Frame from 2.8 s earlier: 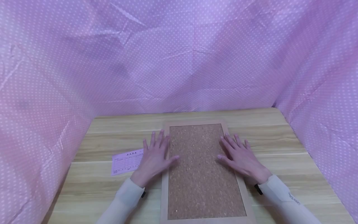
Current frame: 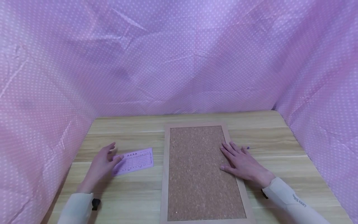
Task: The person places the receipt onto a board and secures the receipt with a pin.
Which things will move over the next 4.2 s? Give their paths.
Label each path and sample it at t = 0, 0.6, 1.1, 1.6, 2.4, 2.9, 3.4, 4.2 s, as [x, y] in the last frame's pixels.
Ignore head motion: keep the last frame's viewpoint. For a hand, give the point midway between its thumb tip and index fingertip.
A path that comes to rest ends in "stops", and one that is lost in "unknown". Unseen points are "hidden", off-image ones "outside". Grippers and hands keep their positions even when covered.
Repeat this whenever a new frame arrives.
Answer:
pink paper receipt: [133, 162] [132, 162] [133, 161] [134, 163] [135, 156] [142, 155] [152, 153] [168, 151]
left hand: [115, 151] [111, 157] [112, 161] [111, 162] [111, 158] [118, 155] [127, 152] [144, 148]

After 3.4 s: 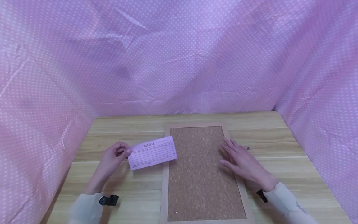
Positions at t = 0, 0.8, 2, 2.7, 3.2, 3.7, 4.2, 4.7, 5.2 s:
pink paper receipt: [152, 152] [168, 150] [183, 151] [189, 152] [192, 151] [195, 148] [197, 147] [198, 151] [198, 151]
left hand: [127, 151] [144, 147] [159, 147] [165, 147] [168, 144] [172, 140] [177, 146] [177, 150] [178, 151]
right hand: [221, 154] [213, 150] [205, 145] [207, 148] [210, 147] [212, 145] [214, 144] [213, 147] [213, 149]

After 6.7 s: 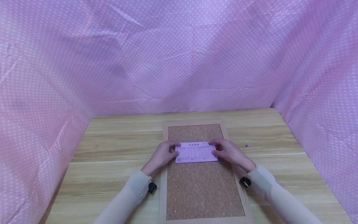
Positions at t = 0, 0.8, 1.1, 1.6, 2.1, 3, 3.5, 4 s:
right hand: [210, 149] [210, 149] [210, 150] [210, 151] [210, 151] [212, 150] [222, 143] [236, 140]

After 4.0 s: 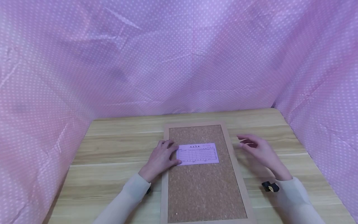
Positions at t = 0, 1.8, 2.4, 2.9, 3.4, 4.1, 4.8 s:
small dark push pin: [249, 147] [249, 147] [248, 147] [248, 147] [248, 149] [245, 147] [236, 144]
right hand: [239, 142] [249, 149] [248, 149] [249, 149] [250, 150] [247, 148] [237, 146]

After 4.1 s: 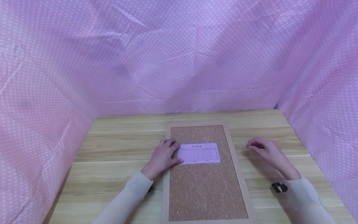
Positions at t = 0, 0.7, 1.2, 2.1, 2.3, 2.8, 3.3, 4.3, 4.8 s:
small dark push pin: [247, 147] [238, 144] [234, 144] [222, 144] [219, 143] [210, 142] [204, 142] [198, 142] [197, 144]
right hand: [249, 149] [239, 146] [235, 145] [223, 146] [220, 145] [210, 144] [204, 144] [198, 144] [198, 145]

